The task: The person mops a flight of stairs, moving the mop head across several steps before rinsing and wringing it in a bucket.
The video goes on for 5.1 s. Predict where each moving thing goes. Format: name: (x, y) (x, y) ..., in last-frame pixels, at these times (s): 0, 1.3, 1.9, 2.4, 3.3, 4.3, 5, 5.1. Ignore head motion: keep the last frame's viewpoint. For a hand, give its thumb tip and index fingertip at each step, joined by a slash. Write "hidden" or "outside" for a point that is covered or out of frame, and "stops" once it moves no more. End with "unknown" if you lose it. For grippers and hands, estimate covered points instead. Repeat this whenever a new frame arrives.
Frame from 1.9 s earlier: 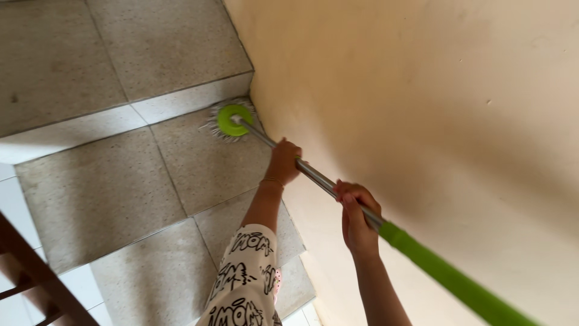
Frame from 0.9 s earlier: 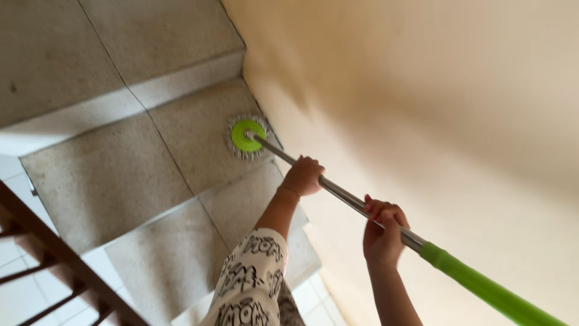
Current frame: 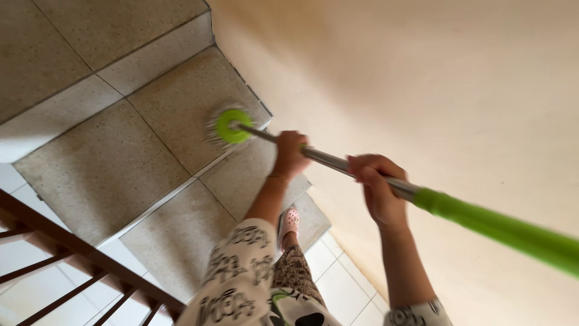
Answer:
green spin mop: (327, 160) (317, 136) (252, 155) (237, 206) (274, 160) (276, 185) (226, 221) (229, 228)
left hand: (312, 147)/(307, 154) (302, 126)/(296, 130) (236, 144)/(231, 146) (226, 199)/(218, 212) (262, 163)/(256, 167) (267, 178)/(266, 181) (210, 216)/(204, 222) (211, 220)/(205, 227)
right hand: (363, 170)/(360, 179) (353, 148)/(351, 155) (282, 155)/(286, 162) (289, 189)/(287, 194) (303, 147)/(301, 148) (303, 179)/(297, 186) (246, 222)/(240, 227) (246, 228)/(241, 233)

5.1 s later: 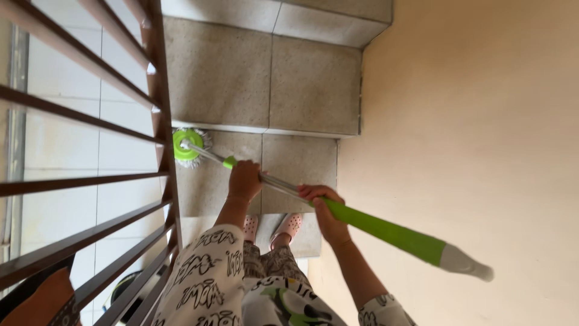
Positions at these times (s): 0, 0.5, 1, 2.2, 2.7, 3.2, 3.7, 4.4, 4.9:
green spin mop: (286, 187) (258, 189) (320, 179) (378, 173) (295, 202) (346, 192) (328, 214) (312, 218) (393, 238)
left hand: (267, 170)/(257, 172) (245, 175)/(234, 176) (304, 168)/(293, 169) (353, 172)/(344, 170) (267, 197)/(260, 198) (320, 194)/(313, 191) (306, 205)/(299, 199) (286, 201)/(281, 199) (383, 220)/(375, 220)
right hand: (315, 198)/(309, 197) (284, 204)/(279, 204) (352, 192)/(349, 191) (437, 179)/(432, 180) (328, 207)/(325, 207) (397, 193)/(390, 196) (366, 225)/(363, 223) (344, 240)/(342, 239) (429, 279)/(426, 275)

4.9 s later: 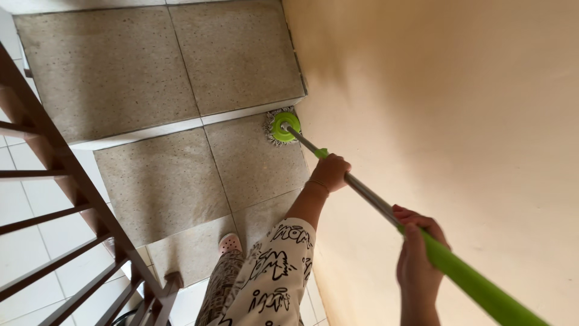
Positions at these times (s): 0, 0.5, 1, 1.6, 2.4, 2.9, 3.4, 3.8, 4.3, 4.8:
green spin mop: (364, 191) (333, 200) (358, 204) (338, 214) (372, 282) (351, 245) (359, 268) (364, 253) (385, 295) (302, 289)
left hand: (352, 175)/(345, 179) (307, 180)/(298, 188) (341, 183)/(329, 187) (314, 194)/(307, 199) (352, 246)/(348, 247) (342, 218)/(335, 211) (349, 234)/(341, 236) (348, 229)/(345, 221) (363, 263)/(355, 260) (266, 261)/(260, 259)
right hand: (409, 225)/(404, 221) (379, 221)/(373, 219) (405, 229)/(400, 228) (398, 236)/(387, 238) outside (372, 286)/(371, 288) (386, 315)/(384, 315) (394, 291)/(393, 292) outside (355, 321)/(348, 315)

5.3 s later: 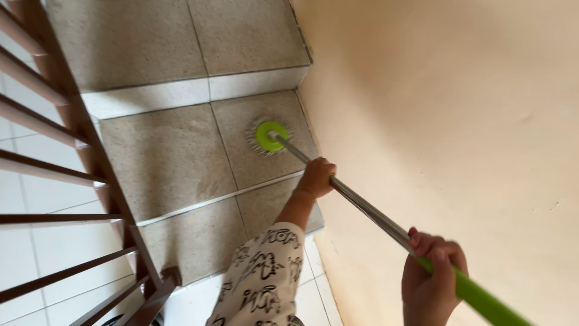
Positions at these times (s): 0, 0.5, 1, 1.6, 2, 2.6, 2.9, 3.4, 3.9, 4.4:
green spin mop: (362, 205) (313, 201) (325, 210) (401, 237) (294, 225) (416, 221) (399, 227) (284, 230) (376, 228) (292, 196)
left hand: (335, 176)/(331, 176) (271, 175)/(268, 172) (278, 188)/(274, 192) (362, 208)/(353, 210) (246, 214)/(238, 217) (383, 196)/(371, 197) (356, 202)/(348, 202) (235, 211)/(229, 214) (342, 198)/(334, 202) (246, 182)/(245, 182)
right hand: (439, 246)/(433, 255) (373, 223)/(371, 231) (402, 227)/(399, 238) (522, 289)/(510, 306) (361, 226)/(360, 234) (521, 277)/(513, 292) (506, 273)/(493, 285) (348, 237)/(346, 244) (478, 280)/(477, 296) (355, 203)/(354, 213)

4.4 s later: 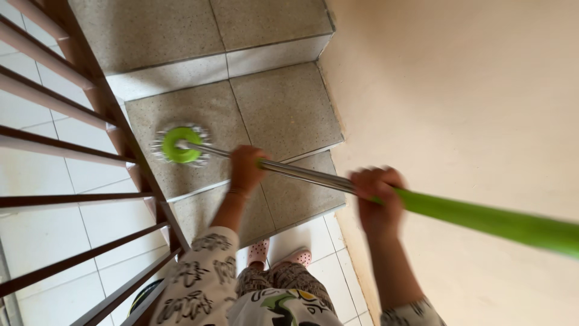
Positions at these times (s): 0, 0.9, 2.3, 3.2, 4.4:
green spin mop: (313, 177) (448, 236) (314, 228) (321, 227) (307, 220)
left hand: (267, 162)/(266, 161) (414, 202)/(399, 200) (281, 216)/(270, 217) (290, 212)/(285, 217) (282, 214)/(273, 212)
right hand: (380, 186)/(378, 196) (571, 316)/(559, 321) (361, 247)/(360, 247) (368, 246)/(367, 249) (349, 220)/(342, 223)

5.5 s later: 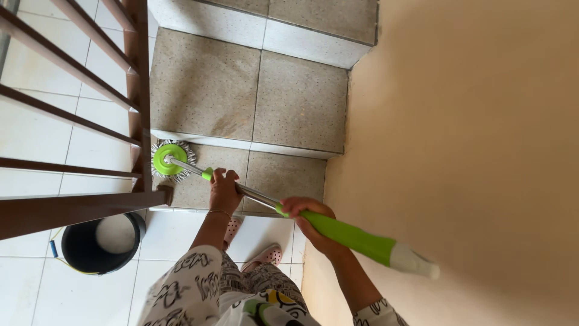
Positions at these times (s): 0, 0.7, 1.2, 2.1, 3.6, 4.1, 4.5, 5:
green spin mop: (266, 200) (403, 245) (283, 225) (354, 291) outside outside outside (293, 229)
left hand: (246, 187)/(236, 178) (376, 225)/(371, 226) (257, 205)/(249, 204) (339, 260)/(336, 258) (336, 304)/(333, 300) (318, 277)/(309, 278) (359, 313)/(352, 304) (266, 209)/(255, 210)
right hand: (299, 217)/(296, 216) (462, 291)/(455, 283) (319, 245)/(311, 242) outside outside outside outside (336, 247)/(336, 251)

